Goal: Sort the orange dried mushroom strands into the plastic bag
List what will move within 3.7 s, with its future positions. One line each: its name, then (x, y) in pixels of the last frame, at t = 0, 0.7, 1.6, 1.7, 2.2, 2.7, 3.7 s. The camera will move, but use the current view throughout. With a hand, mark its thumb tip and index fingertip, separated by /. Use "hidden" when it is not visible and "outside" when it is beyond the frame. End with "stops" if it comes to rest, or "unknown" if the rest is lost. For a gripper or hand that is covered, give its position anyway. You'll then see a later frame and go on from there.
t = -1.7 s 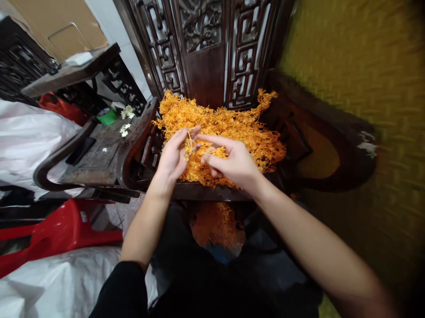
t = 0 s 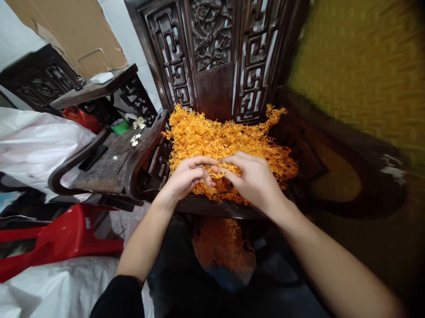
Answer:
orange branching strand: (214, 171) (217, 165) (214, 160) (199, 159) (214, 161) (209, 162) (155, 133)
left hand: (212, 175)/(216, 167) (208, 163)/(205, 160) (201, 156)/(196, 163) (194, 150)/(188, 155) (209, 160)/(204, 152) (219, 175)/(211, 153) (101, 164)/(113, 138)
right hand: (224, 168)/(219, 163) (234, 155)/(229, 150) (239, 149)/(234, 159) (256, 138)/(248, 149) (222, 161)/(219, 149) (215, 167)/(211, 166) (272, 124)/(273, 130)

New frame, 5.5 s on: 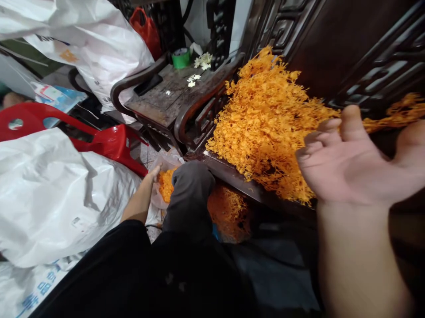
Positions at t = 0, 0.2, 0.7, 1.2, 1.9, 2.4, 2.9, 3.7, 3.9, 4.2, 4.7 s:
orange branching strand: hidden hidden hidden outside outside (310, 115) outside (315, 151) (300, 160) (286, 161) (288, 167)
left hand: (170, 166)/(166, 166) (176, 145)/(166, 151) (283, 145)/(285, 142) (270, 92)/(273, 88) (230, 80)/(229, 82) (325, 93)/(336, 69) (301, 165)/(322, 137) (350, 130)/(302, 151) (361, 127)/(310, 150) (350, 133)/(309, 156) (354, 141)/(310, 158)
right hand: (422, 117)/(331, 110) outside/(356, 107) (328, 145)/(334, 141) (411, 123)/(404, 125) unknown

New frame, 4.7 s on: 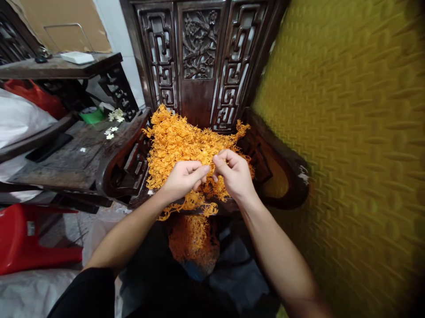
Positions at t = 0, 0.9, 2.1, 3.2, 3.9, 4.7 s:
orange branching strand: (196, 194) (185, 204) (201, 175) (194, 166) (176, 153) (162, 205)
left hand: (214, 167)/(205, 182) (209, 192)/(193, 204) (197, 161)/(199, 154) (194, 156)/(192, 152) (167, 144)/(162, 141) (137, 159)/(152, 160)
right hand: (211, 158)/(216, 167) (241, 140)/(239, 153) (213, 152)/(208, 151) (221, 157)/(214, 150) (227, 155)/(226, 158) (173, 200)/(172, 194)

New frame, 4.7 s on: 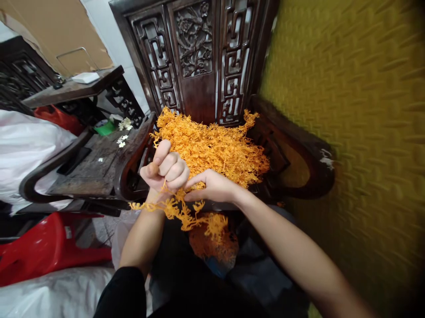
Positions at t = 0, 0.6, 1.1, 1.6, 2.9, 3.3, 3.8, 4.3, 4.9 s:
orange branching strand: (174, 205) (169, 196) (176, 194) (206, 162) (198, 175) (170, 155) (200, 192) (204, 166) (196, 159)
left hand: (144, 163)/(160, 163) (172, 145)/(166, 149) (204, 165)/(196, 154) (203, 165)/(197, 165) (199, 158)/(196, 158) (176, 142)/(172, 142) (214, 174)/(207, 182) (203, 160)/(196, 148) (192, 153)/(184, 140)
right hand: (185, 199)/(184, 193) (178, 195)/(175, 195) (191, 179)/(185, 176) unknown

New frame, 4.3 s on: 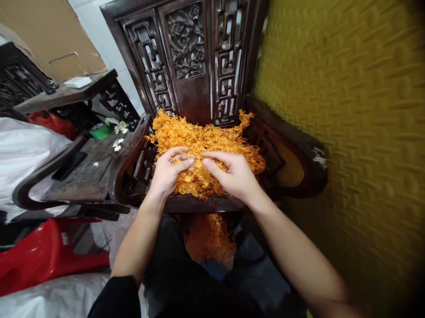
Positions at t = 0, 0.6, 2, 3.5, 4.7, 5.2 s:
orange branching strand: (197, 168) (190, 161) (182, 164) (188, 171) (171, 174) (158, 161)
left hand: (196, 162)/(189, 150) (186, 155)/(178, 143) (178, 159)/(164, 139) (193, 156)/(188, 151) (168, 155)/(173, 152) (151, 158)/(156, 159)
right hand: (203, 162)/(200, 155) (234, 138)/(236, 142) (224, 152)/(223, 149) (188, 167)/(196, 178) (188, 204)/(191, 214) (176, 204)/(172, 205)

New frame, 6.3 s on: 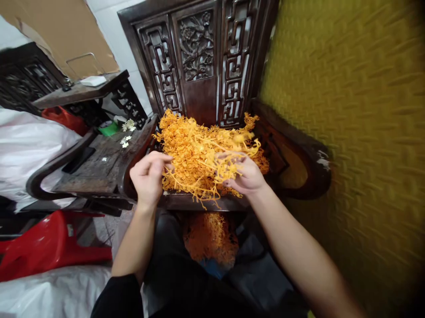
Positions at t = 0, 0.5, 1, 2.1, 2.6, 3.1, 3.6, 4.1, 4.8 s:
orange branching strand: (219, 159) (220, 176) (215, 174) (162, 170) (165, 171) (165, 181) (167, 167) (175, 171) (178, 157)
left hand: (164, 160)/(175, 159) (200, 178)/(211, 185) (212, 174)/(216, 165) (192, 155)/(179, 165) (195, 156)/(183, 163) (191, 154)/(176, 163) (193, 155)/(188, 150) (203, 161)/(199, 161) (179, 142)/(176, 149)
right hand: (224, 161)/(223, 164) (214, 166)/(210, 169) (215, 171)/(216, 177) (202, 162)/(201, 165) (201, 161)/(201, 167) (201, 166)/(201, 171) (209, 157)/(206, 150) (204, 162)/(211, 175) (206, 164)/(218, 179)

